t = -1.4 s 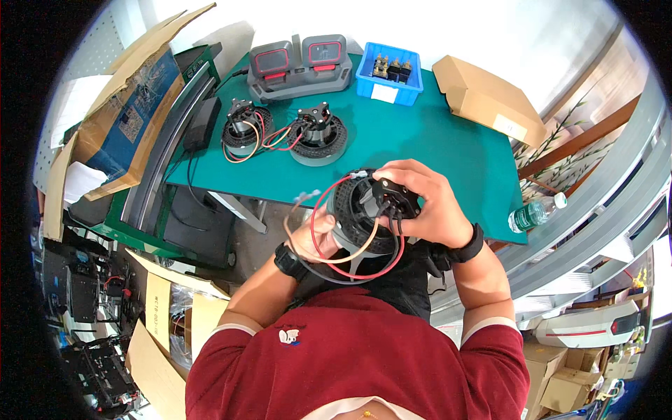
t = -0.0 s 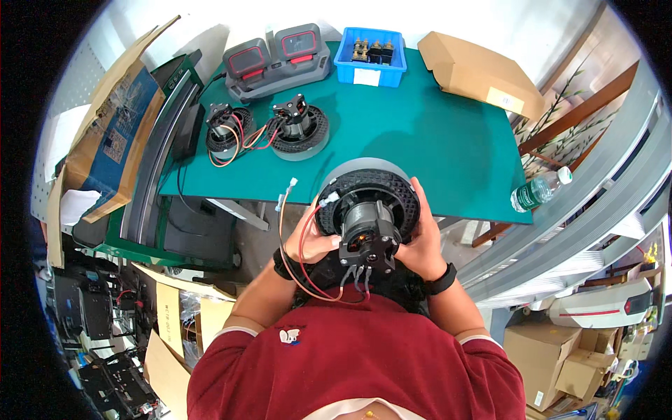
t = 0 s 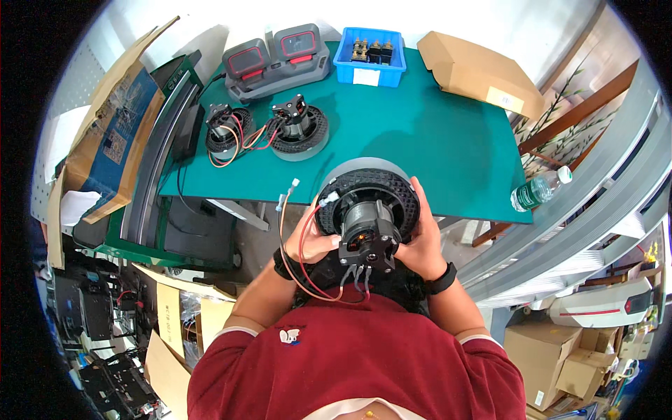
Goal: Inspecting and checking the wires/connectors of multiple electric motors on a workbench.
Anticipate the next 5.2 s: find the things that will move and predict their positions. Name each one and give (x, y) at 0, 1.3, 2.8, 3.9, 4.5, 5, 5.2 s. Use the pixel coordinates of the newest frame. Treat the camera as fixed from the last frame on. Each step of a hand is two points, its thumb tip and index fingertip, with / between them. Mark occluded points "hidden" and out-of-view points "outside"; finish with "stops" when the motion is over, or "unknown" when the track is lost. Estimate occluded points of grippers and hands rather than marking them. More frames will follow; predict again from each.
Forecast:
black and silver electric motor with wires: (369, 215) (384, 143) (376, 151) (385, 143) (396, 151) (399, 156) (397, 156)
left hand: (348, 241)/(352, 188) (352, 149)/(372, 149) (342, 142)/(364, 150) (373, 164)/(368, 133) (371, 166)/(363, 140) (349, 154)/(366, 140) (360, 158)/(364, 137)
right hand: (378, 242)/(413, 178) (427, 152)/(417, 142) (406, 170)/(408, 149) (404, 163)/(404, 146) (427, 159)/(412, 158) (431, 167)/(418, 163) (421, 169)/(413, 163)

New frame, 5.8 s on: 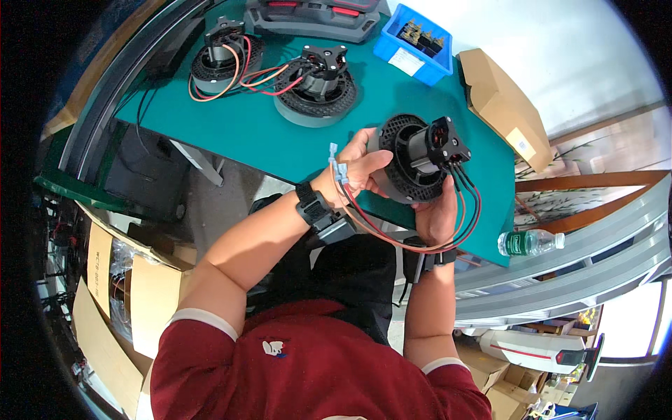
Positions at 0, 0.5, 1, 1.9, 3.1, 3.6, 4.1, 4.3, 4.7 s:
black and silver electric motor with wires: (414, 155) (403, 141) (395, 128) (392, 132) (393, 133) (390, 132) (396, 134) (395, 132) (401, 136)
left hand: (390, 153)/(389, 133) (381, 154)/(375, 125) (374, 145)/(366, 117) (375, 148)/(371, 119) (370, 147)/(373, 124) (370, 147)/(370, 123) (374, 147)/(375, 122) (372, 147)/(367, 119) (376, 153)/(372, 119)
right hand: (450, 177)/(429, 165) (439, 175)/(426, 162) (433, 229)/(452, 225) (526, 223)/(527, 210) (528, 274)/(514, 261) (525, 253)/(505, 247) (498, 252)/(495, 239) (423, 246)/(446, 214) (374, 198)/(370, 178)

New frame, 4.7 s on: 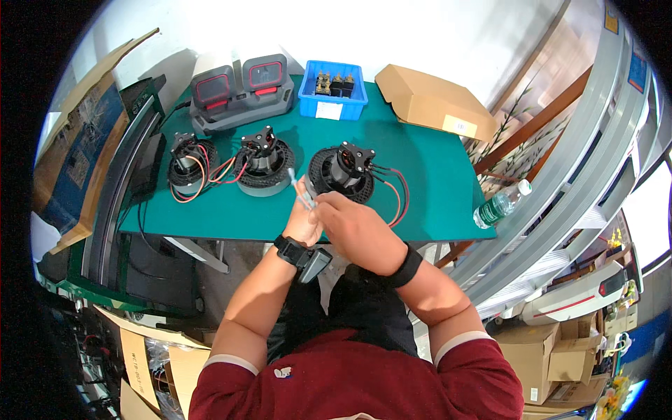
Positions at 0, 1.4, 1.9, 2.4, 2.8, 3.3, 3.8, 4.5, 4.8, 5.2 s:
black and silver electric motor with wires: (342, 173) (355, 196) (358, 199) (381, 184) (446, 157) (451, 162) stops
left hand: (327, 195)/(316, 170) (323, 190)/(337, 180) (323, 184)/(341, 179) (331, 191)/(332, 178) (331, 192)/(331, 176) (334, 195)/(334, 178) (339, 194)/(341, 178) (306, 193)/(310, 179) (242, 202)/(239, 190) (235, 205)/(232, 193)
right hand: (329, 228)/(319, 214) (368, 216)/(370, 169) (357, 215)/(359, 189) (382, 186)/(385, 172) (444, 152)/(449, 152) (447, 156)/(465, 164) (453, 157)/(474, 161) (354, 162)/(368, 135) (272, 166)/(287, 124) (258, 165)/(267, 144)

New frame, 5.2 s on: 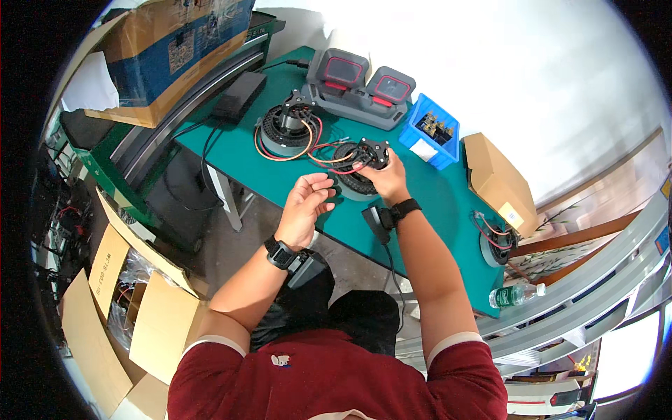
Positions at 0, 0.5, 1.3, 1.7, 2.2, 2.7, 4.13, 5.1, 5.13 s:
black and silver electric motor with wires: (361, 168) (408, 167) (445, 180) (448, 182) (442, 185) (426, 170) stops
left hand: (325, 191)/(325, 178) (362, 150)/(361, 149) (427, 169)/(423, 139) (425, 173)/(420, 139) (422, 172)/(420, 149) (400, 154)/(405, 149) (396, 156)/(410, 163) (404, 158)/(404, 155) (406, 160)/(403, 154)
right hand: (355, 166)/(369, 152) (397, 177)/(428, 154) (434, 194)/(452, 182) (428, 195)/(457, 179) (424, 199)/(455, 175) (450, 193)/(467, 171) (456, 185)/(439, 200) (438, 189)/(466, 174) (433, 189)/(466, 173)

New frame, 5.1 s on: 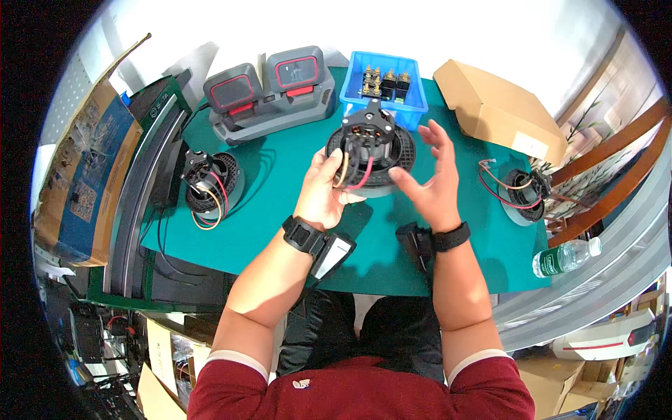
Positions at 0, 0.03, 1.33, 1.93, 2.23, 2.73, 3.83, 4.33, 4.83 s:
black and silver electric motor with wires: (371, 150) (371, 152) (426, 166) (453, 168) (451, 165) (456, 160) (453, 167) stops
black and silver electric motor with wires: (212, 183) (212, 183) (212, 183) (212, 183) (212, 183) (212, 183) (204, 182) (217, 179) (250, 185)
left hand: (337, 151)/(345, 141) (340, 152)/(343, 142) (368, 172)/(363, 156) (363, 167)/(361, 155) (360, 161)/(358, 148) (363, 149)/(358, 137) (201, 181)/(182, 154) (223, 169)/(201, 150) (254, 178)/(237, 145)
right hand: (399, 168)/(432, 128) (393, 171)/(430, 126) (418, 164)/(446, 147) (447, 157)/(468, 152) (445, 153)/(468, 148) (456, 157)/(481, 147) (362, 253)/(369, 234) (371, 254)/(373, 245) (372, 254)/(375, 243)

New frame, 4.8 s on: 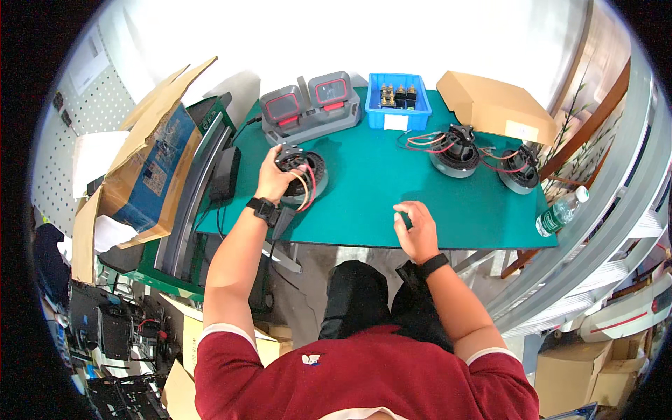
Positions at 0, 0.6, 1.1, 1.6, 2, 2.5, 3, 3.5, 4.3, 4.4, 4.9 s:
black and silver electric motor with wires: (300, 174) (380, 186) stops
left hand: (304, 169)/(287, 147) (385, 188)/(379, 155) (391, 189)/(381, 154) (325, 231)/(332, 220) (328, 211)/(339, 208) (326, 136)/(340, 135) (338, 159)/(344, 151) (330, 166)/(334, 165) (338, 167)/(344, 160) (339, 155)/(346, 148) (348, 162)/(359, 146)
right hand: (398, 218)/(400, 208) (411, 207)/(422, 188) (412, 206)/(421, 189) (411, 208)/(410, 201) (410, 209)/(408, 205) (411, 215)/(409, 212) (412, 226)/(410, 223) stops

